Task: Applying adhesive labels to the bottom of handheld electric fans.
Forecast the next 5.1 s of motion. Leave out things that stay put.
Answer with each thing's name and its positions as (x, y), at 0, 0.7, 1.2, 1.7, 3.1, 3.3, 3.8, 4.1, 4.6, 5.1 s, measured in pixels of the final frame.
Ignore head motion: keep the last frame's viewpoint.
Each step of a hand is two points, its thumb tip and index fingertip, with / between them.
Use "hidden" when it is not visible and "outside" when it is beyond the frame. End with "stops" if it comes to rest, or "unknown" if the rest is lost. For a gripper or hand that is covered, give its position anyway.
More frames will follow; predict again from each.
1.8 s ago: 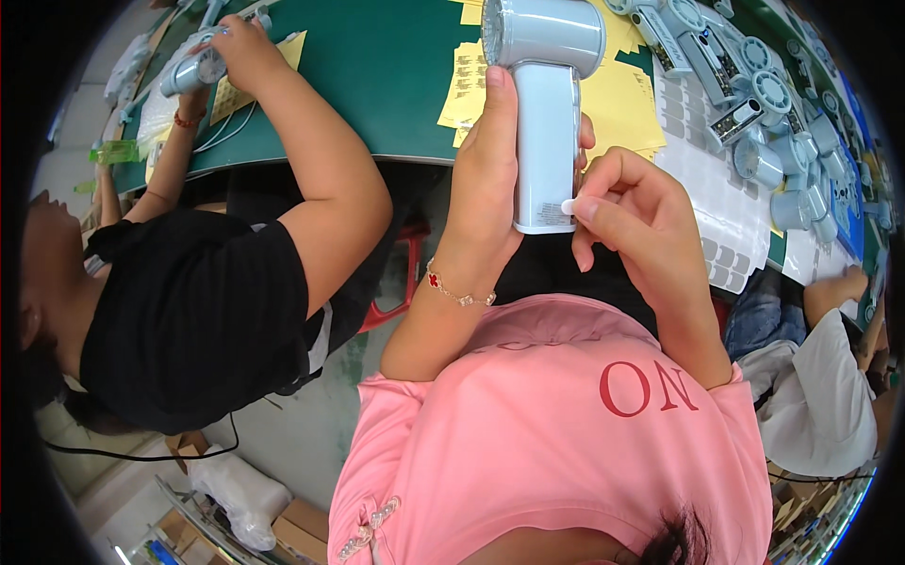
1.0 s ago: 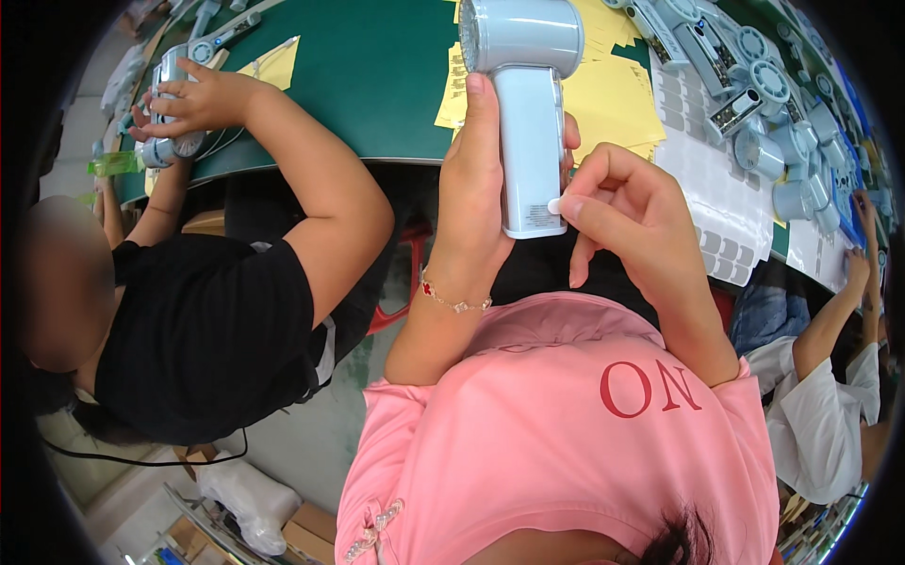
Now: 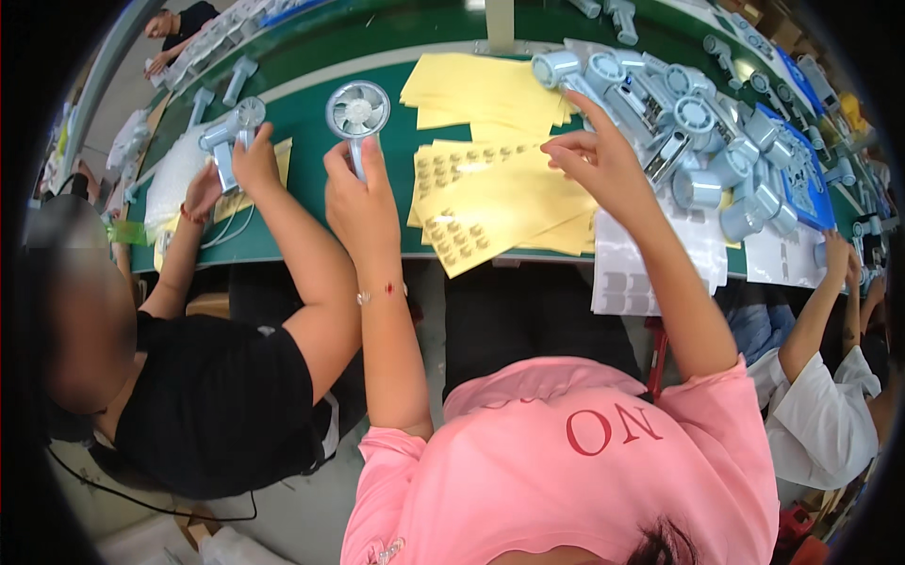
light blue handheld fan: hidden outside (583, 36) (450, 179) (428, 162) (445, 177) (461, 193) (454, 200) stops
small white label applicator tab: hidden hidden hidden hidden (548, 232) (509, 252) (497, 274) (494, 277) stops
left hand: (368, 141)/(361, 147) (479, 199)/(448, 155) (528, 188)/(539, 173) (435, 164)/(477, 162) (449, 164)/(449, 162) (407, 165)/(491, 167) (422, 172)/(500, 175) (411, 174)/(498, 177) (415, 175)/(498, 179) (418, 181)/(492, 183)
right hand: (554, 150)/(566, 95) (578, 13)/outside (639, 82)/(659, 8) (555, 214)/(573, 159) (550, 231)/(554, 223) (516, 252)/(519, 245) (503, 271)/(506, 263) (500, 275)/(505, 268) (501, 277)/(502, 267) (495, 277)/(498, 270)

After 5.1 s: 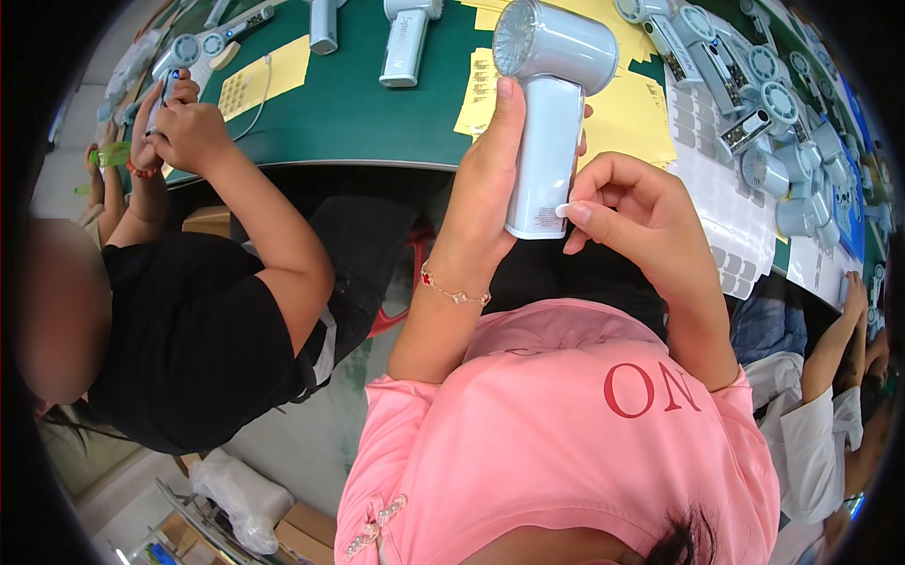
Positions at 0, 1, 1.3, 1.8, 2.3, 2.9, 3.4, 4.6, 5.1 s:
light blue handheld fan: (549, 112) (533, 118) (489, 54) (470, 27) (462, 32) stops
light blue handheld fan: hidden hidden hidden outside outside (463, 56) (551, 66) (541, 76) (560, 99)
small white label applicator tab: (563, 210) (596, 162) hidden hidden hidden (595, 125) (576, 114) (621, 184) (579, 199)
left hand: (494, 76)/(576, 101) (478, 77)/(581, 110) (481, 50)/(490, 62) (488, 49)/(439, 25) (580, 74)/(585, 67) (442, 46)/(502, 75) (546, 75)/(530, 90) (552, 72)/(539, 106) (495, 55)/(592, 109)
right hand: (574, 210)/(574, 202) (619, 162)/(609, 162) (633, 96)/(655, 34) outside unknown

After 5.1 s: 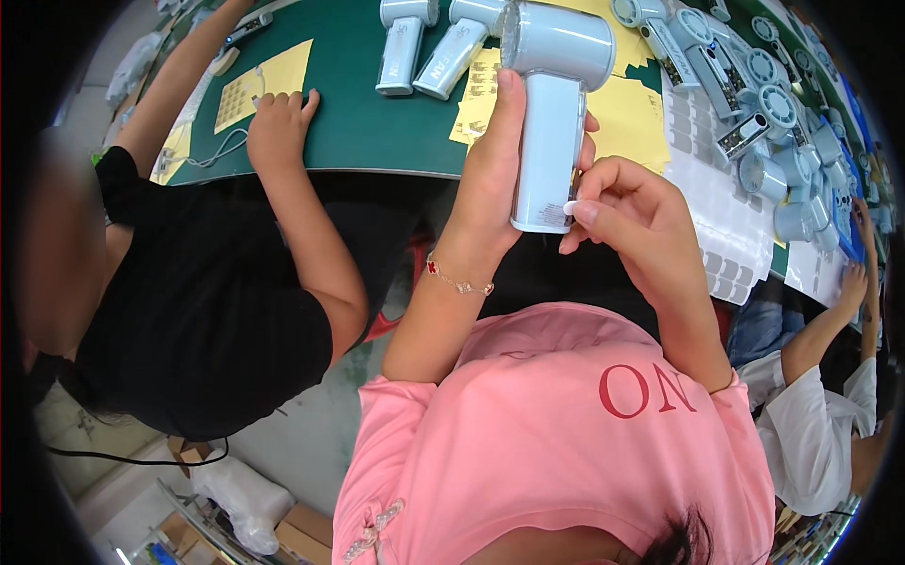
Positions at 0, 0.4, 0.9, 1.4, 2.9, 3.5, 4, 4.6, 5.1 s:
light blue handheld fan: (552, 107) (549, 113) (543, 117) (537, 122) (452, 90) (458, 85) (525, 115) (567, 127) (576, 120)
small white label applicator tab: (570, 208) (566, 214) (555, 218) (551, 220) (489, 113) stops
left hand: (487, 65)/(584, 116) (492, 70)/(581, 117) (483, 74)/(574, 114) (480, 82)/(569, 118) (438, 77)/(472, 104) (455, 82)/(455, 111) (469, 83)/(547, 101) (533, 92)/(594, 131) (569, 124)/(597, 117)
right hand: (582, 205)/(581, 201) (578, 206)/(580, 205) (572, 209)/(571, 208) (564, 212)/(564, 207) (504, 115)/(508, 113) (593, 152)/(596, 144) (711, 264)/(718, 250) (697, 267)/(711, 248) (714, 278)/(730, 269)

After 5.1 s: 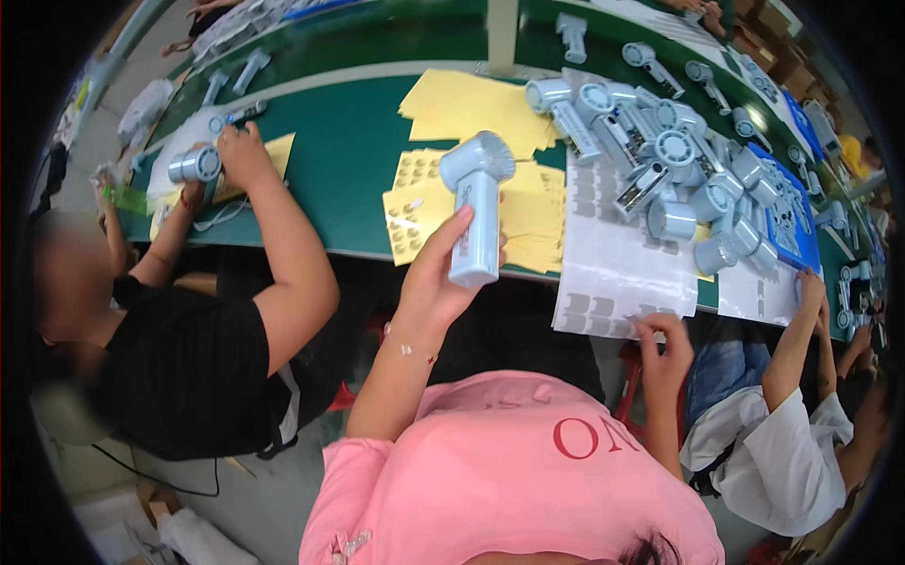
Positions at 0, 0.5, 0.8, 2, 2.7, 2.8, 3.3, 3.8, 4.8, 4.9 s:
light blue handheld fan: (477, 205) (482, 219) (472, 218) (469, 226) (468, 233) (468, 233) (467, 232) (452, 228) (393, 180) (365, 153)
gray adhesive label: hidden (509, 290) (494, 282) (491, 286) (491, 287) (491, 287) (489, 288) (485, 282) (411, 228) hidden
left hand: (466, 209)/(499, 200) (485, 202)/(499, 200) (480, 202)/(492, 193) (482, 211)/(494, 199) (482, 218)/(491, 205) (482, 218)/(491, 205) (478, 219)/(491, 207) (464, 214)/(475, 203) (388, 169)/(404, 163) (384, 151)/(381, 149)
right hand: (641, 328)/(655, 315) (524, 300)/(527, 288) (506, 290)/(510, 277) (504, 292)/(505, 284) (500, 292)/(510, 286) (500, 292)/(509, 288) (499, 294)/(509, 289) (493, 285)/(502, 277) (481, 158)/(470, 131) (533, 52)/(541, 56)

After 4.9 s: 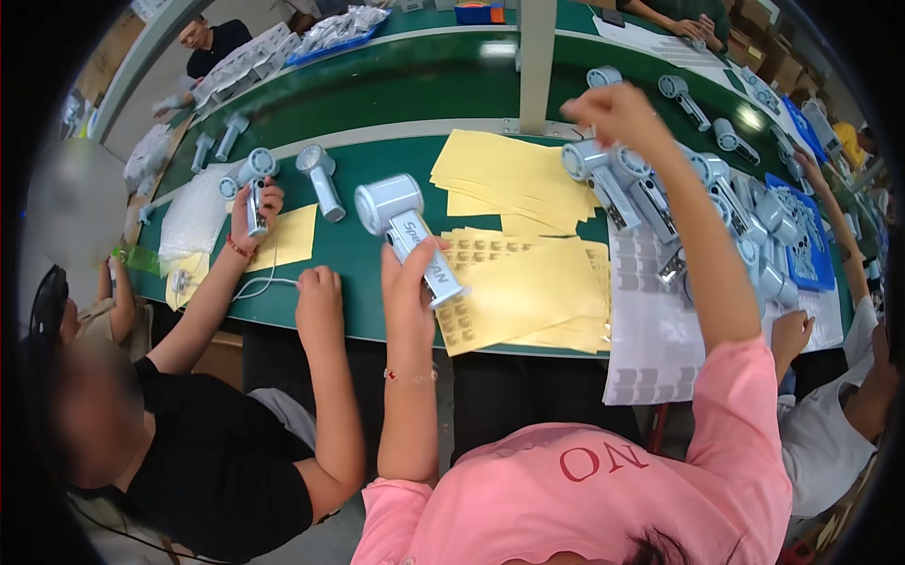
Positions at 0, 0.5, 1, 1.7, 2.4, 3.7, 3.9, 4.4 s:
light blue handheld fan: (409, 237) (374, 225) stops
light blue handheld fan: (605, 79) (563, 78) (530, 276) (555, 355) (522, 454) (539, 493) (521, 468) (495, 508)
gray adhesive label: hidden hidden hidden hidden hidden hidden (637, 408) (559, 391)
left hand: (429, 236)/(422, 230) (424, 237)/(366, 219) (527, 248)/(559, 253) (484, 262)/(546, 270) (483, 270)/(541, 275) (513, 289)/(550, 278) (513, 290)/(547, 283) (524, 299)/(546, 291)
right hand: (569, 117)/(573, 119) (543, 66)/(556, 80) (561, 312)/(580, 261) (649, 374)/(656, 366) (653, 373)/(658, 360) (657, 378)/(663, 373) (642, 413)/(647, 405) (570, 397)/(577, 389)

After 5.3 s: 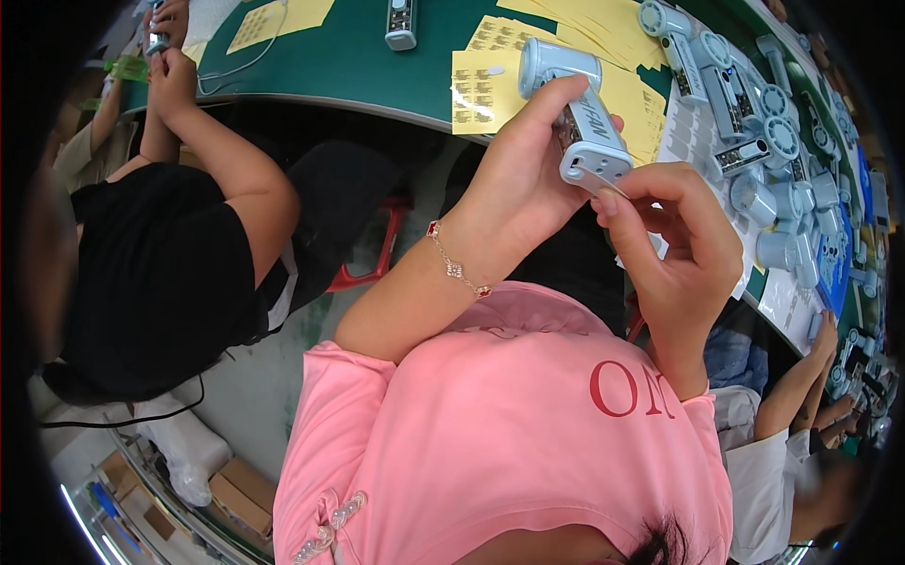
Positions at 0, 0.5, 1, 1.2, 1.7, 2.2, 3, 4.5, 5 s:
light blue handheld fan: (577, 113) (570, 114) (571, 116) (571, 117) (555, 117) (568, 135) (560, 108) (501, 43) (508, 46)
small white label applicator tab: (495, 71) (495, 71) (495, 71) (495, 71) (495, 71) (495, 71) (495, 71) (527, 77) (554, 90)
gray adhesive label: (600, 182) (595, 181) (594, 182) (595, 184) (592, 181) (586, 214) (577, 190) hidden hidden
right hand: (607, 198)/(624, 188) (599, 196)/(619, 190) (598, 191)/(622, 192) (597, 190)/(624, 192) (593, 198)/(620, 194) (600, 207)/(605, 163) (553, 203)/(584, 139) (540, 93)/(545, 84) (562, 101)/(566, 96)

